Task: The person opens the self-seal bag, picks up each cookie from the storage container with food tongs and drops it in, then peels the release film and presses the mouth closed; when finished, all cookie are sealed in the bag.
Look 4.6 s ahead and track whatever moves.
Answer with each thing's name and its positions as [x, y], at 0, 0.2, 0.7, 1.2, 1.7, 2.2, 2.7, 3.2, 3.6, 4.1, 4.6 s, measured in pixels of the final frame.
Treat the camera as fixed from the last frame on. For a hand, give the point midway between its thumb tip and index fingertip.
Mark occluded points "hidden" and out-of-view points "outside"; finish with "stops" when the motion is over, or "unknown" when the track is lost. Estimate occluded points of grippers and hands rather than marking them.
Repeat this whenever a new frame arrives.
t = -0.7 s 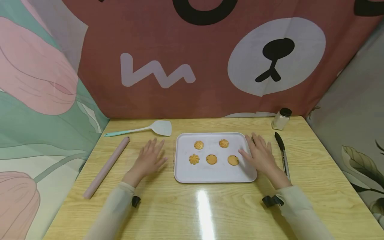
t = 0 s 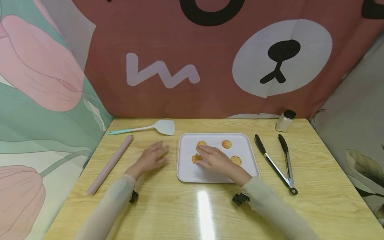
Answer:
left hand: [169, 153] [170, 153] [169, 154] [168, 153] [169, 156] [168, 155] [168, 153] [165, 149] [158, 141] [162, 144] [164, 146]
right hand: [198, 155] [187, 159] [173, 163] [171, 162] unknown

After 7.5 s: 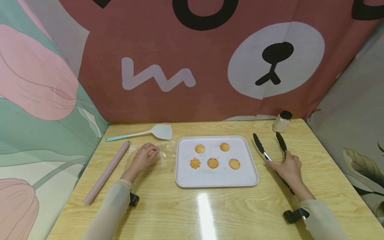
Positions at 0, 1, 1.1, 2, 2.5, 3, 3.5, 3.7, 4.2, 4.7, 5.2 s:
black-tipped metal food tongs: [277, 162] [261, 150] [258, 151] [231, 155] [225, 156] [225, 155] [225, 155] [225, 154] [223, 153] [212, 154] [199, 160]
round swirl cookie: [200, 149] [200, 149] [200, 149] [200, 149] [200, 149] [200, 149] [200, 147] [200, 148] [198, 145] [186, 148] [173, 155]
right hand: [279, 157] [263, 147] [259, 147] [231, 153] [225, 154] [224, 153] [225, 154] [225, 154] [223, 152] [212, 154] [199, 159]

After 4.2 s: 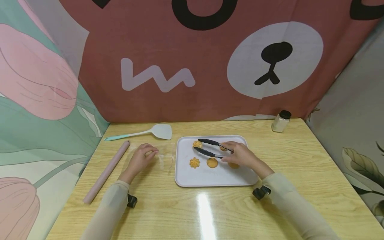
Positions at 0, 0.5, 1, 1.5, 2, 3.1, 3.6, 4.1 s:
black-tipped metal food tongs: [223, 153] [211, 154] [198, 159] [191, 159] [182, 157] [177, 158] [184, 159] [196, 162]
round swirl cookie: [197, 145] [185, 147] [172, 155] [165, 156] [157, 156] hidden hidden hidden
right hand: [222, 152] [212, 153] [198, 159] [190, 158] [181, 157] [177, 158] [184, 159] [197, 162]

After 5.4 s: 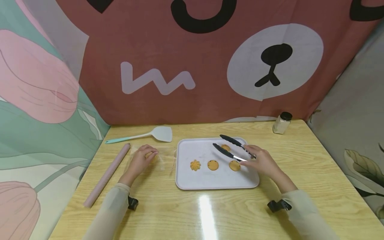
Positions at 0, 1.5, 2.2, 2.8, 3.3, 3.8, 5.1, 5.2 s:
round ridged cookie: [225, 149] [225, 149] [225, 149] [225, 149] [225, 149] [225, 147] [216, 147] [213, 146]

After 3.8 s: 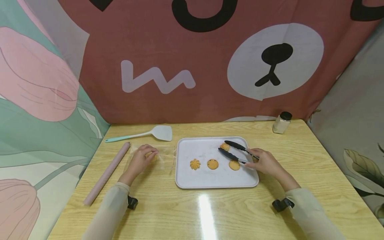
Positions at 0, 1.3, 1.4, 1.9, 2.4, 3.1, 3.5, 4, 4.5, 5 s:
black-tipped metal food tongs: [245, 156] [239, 155] [236, 155] [220, 158] [202, 161] [190, 160] [182, 160] [176, 160] [174, 160] [177, 160]
round ridged cookie: [224, 147] [216, 146] [213, 145] [196, 152] [179, 157] [167, 158] [159, 160] [152, 160] stops
right hand: [248, 157] [241, 156] [238, 156] [221, 159] [203, 161] [190, 160] [182, 160] [175, 160] [172, 160] [176, 160]

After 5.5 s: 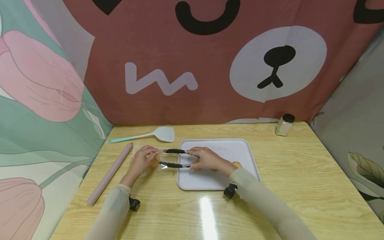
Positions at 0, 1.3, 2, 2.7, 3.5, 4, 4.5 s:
black-tipped metal food tongs: [189, 160] [217, 165] [220, 167] [220, 168] [217, 165] [206, 161] [197, 161]
flower-shaped cookie: [197, 166] [197, 166] [197, 166] [197, 166] [193, 162] [182, 160] [173, 161]
right hand: [189, 160] [219, 166] [222, 168] [222, 169] [219, 165] [207, 162] [197, 161]

